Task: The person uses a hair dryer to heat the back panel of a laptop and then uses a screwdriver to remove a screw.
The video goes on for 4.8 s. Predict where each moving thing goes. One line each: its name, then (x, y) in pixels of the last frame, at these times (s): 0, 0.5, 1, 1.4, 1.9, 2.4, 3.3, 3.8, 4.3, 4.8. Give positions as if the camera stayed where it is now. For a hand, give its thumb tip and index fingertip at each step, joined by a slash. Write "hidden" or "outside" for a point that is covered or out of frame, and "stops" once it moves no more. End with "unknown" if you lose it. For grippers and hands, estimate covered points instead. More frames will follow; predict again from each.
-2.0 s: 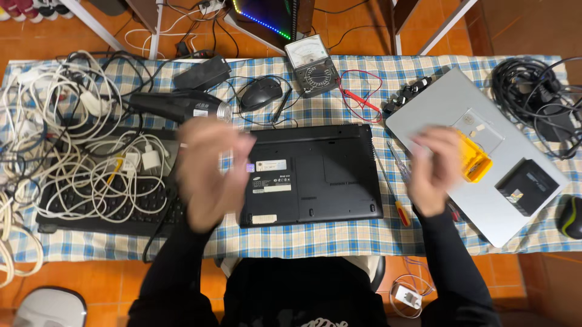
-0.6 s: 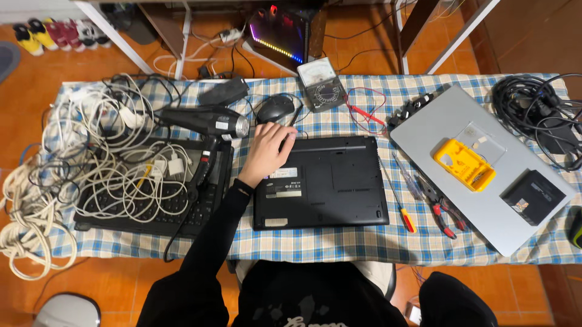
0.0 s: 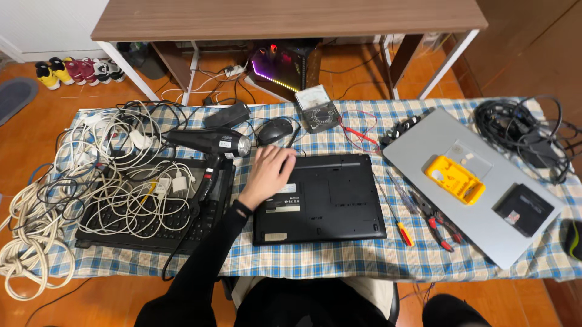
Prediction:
black hair dryer: (214, 143) (214, 143) (214, 143) (214, 143) (211, 138) (213, 155) (449, 181) (532, 213) (513, 244) (518, 245)
left hand: (292, 157)/(292, 154) (293, 168)/(290, 144) (295, 167)/(291, 146) (244, 148)/(234, 137) (222, 159)/(206, 160) (222, 184)/(209, 175) (305, 289)/(304, 255) (259, 316)/(271, 278) (391, 275)/(392, 267) (371, 244)/(373, 217)
right hand: (397, 243)/(404, 217) (331, 185)/(328, 157) (358, 161)/(358, 139) (368, 154)/(365, 144) (358, 168)/(364, 152) (351, 179)/(356, 160) (439, 235)/(434, 225) (517, 257)/(517, 244) (467, 270)/(465, 258) (478, 278)/(476, 274)

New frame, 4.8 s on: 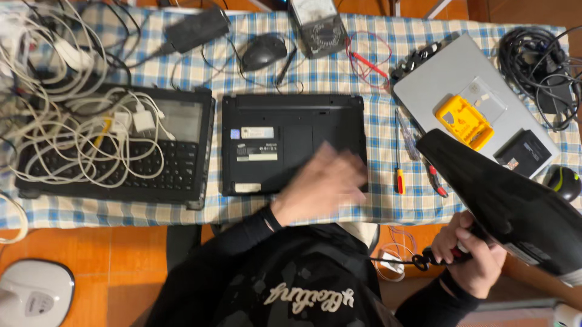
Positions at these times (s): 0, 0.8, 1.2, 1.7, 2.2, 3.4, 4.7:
black hair dryer: (518, 209) (490, 189) (473, 184) (466, 182) (465, 183) (465, 186) (405, 169)
left hand: (362, 198)/(366, 170) (263, 148)/(238, 130) (308, 186)/(300, 181) (281, 166)/(277, 146) (283, 167)/(279, 156) (343, 170)/(337, 141) (254, 137)/(254, 117)
right hand: (465, 236)/(463, 231) (446, 214)/(446, 206) (439, 216)/(439, 209) (428, 208)/(427, 205) (423, 206)/(424, 201) (420, 201)/(418, 193) (375, 192)/(387, 172)

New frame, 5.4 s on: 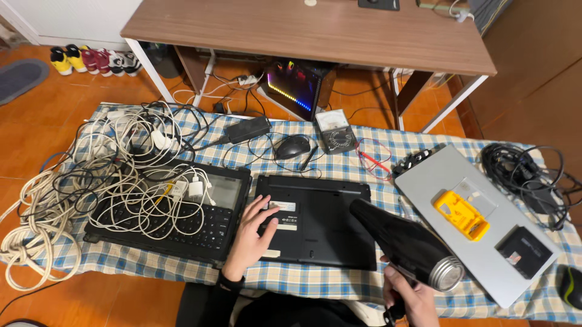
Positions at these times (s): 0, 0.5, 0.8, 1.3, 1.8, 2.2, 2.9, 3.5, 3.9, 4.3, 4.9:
black hair dryer: (414, 250) (406, 251) (405, 250) (417, 247) (412, 247) (418, 247) (433, 253) (424, 254) (430, 245) (357, 246) (261, 235)
left hand: (276, 221)/(278, 210) (275, 220)/(279, 209) (279, 215)/(280, 203) (260, 205)/(259, 191) (255, 206)/(250, 188) (258, 214)/(248, 194) (303, 239)/(301, 226) (336, 257)/(334, 239) (333, 259)/(325, 246) (347, 318)/(331, 259) (276, 277)/(275, 277)
right hand: (389, 270)/(385, 261) (392, 278)/(385, 263) (391, 278)/(385, 264) (395, 269)/(390, 261) (389, 269)/(386, 264) (396, 270)/(393, 267) (410, 271)/(406, 268) (401, 274)/(396, 271) (401, 262)/(393, 261) (334, 270)/(332, 257) (412, 236)/(421, 228)

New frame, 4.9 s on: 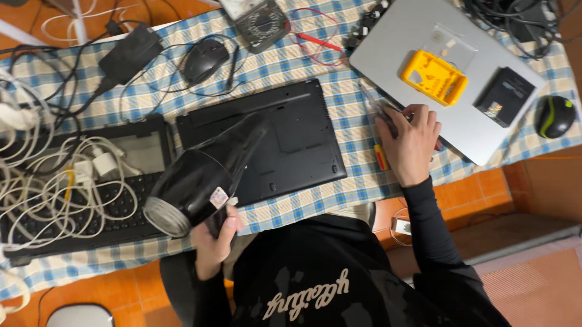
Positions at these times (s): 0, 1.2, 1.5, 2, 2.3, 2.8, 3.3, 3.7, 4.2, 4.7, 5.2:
black hair dryer: (200, 180) (204, 188) (202, 187) (187, 191) (194, 191) (195, 188) (196, 185) (187, 188) (181, 188) (158, 175) (174, 168)
clear-handled tester screwdriver: (376, 107) (309, 154) (310, 152) (311, 151) (314, 151) (316, 153) (313, 156) (302, 160) (331, 103) (289, 128) (292, 123)
left hand: (234, 218)/(236, 216) (230, 221)/(231, 219) (231, 221)/(232, 223) (223, 227)/(229, 234) (225, 227)/(228, 220) (226, 227)/(221, 203) (224, 227)/(221, 202) (220, 226)/(219, 204) (217, 229)/(218, 214) (198, 215)/(194, 193) (201, 209)/(202, 189)
right hand: (380, 121)/(389, 108) (333, 162)/(332, 151) (333, 160)/(331, 149) (333, 159)/(331, 147) (335, 156)/(334, 145) (337, 156)/(336, 146) (339, 161)/(338, 149) (330, 165)/(315, 167) (338, 107)/(322, 117) (319, 131)/(315, 117) (317, 134)/(311, 119)

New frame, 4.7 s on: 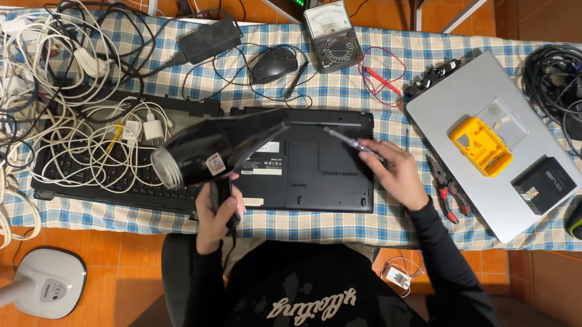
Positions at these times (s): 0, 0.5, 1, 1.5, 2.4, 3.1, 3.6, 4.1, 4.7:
black hair dryer: (209, 150) (223, 147) (219, 137) (213, 140) (220, 145) (222, 143) (218, 136) (209, 135) (222, 144)
clear-handled tester screwdriver: (353, 144) (355, 147) (364, 139) (355, 139) (355, 137) (358, 136) (360, 133) (358, 147) (352, 150)
left hand: (234, 198)/(234, 176) (237, 193)/(240, 175) (238, 185)/(241, 164) (234, 188)/(237, 170) (239, 191)/(244, 170) (239, 191)/(244, 170) (235, 188)/(238, 165) (221, 188)/(230, 164) (204, 191)/(235, 169)
right hand: (368, 154)/(367, 139) (364, 156)/(363, 140) (372, 147)/(370, 133) (364, 148)/(363, 132) (364, 144)/(362, 132) (368, 143)/(364, 132) (370, 143)/(367, 133) (370, 159)/(368, 142) (359, 163)/(361, 150)

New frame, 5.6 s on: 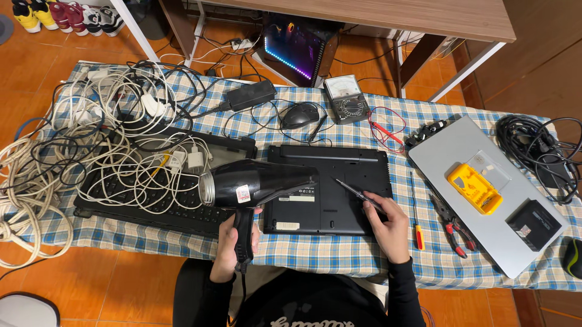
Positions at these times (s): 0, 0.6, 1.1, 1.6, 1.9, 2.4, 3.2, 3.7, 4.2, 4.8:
clear-handled tester screwdriver: (359, 195) (351, 207) (355, 209) (362, 208) (360, 216) (356, 216) (352, 222) (351, 219) (347, 214) (345, 208)
left hand: (233, 230)/(260, 208) (237, 228)/(262, 211) (241, 230)/(263, 211) (242, 231)/(263, 211) (245, 231)/(265, 213) (245, 230)/(265, 213) (246, 232)/(266, 219) (242, 237)/(263, 219) (245, 238)/(267, 220) (245, 240)/(263, 233)
right hand: (365, 204)/(366, 193) (356, 218)/(358, 204) (359, 220)/(361, 205) (368, 221)/(372, 206) (363, 225)/(365, 213) (363, 226)/(365, 216) (357, 229)/(359, 219) (353, 224)/(356, 216) (347, 219)/(351, 211) (347, 214)/(349, 207)

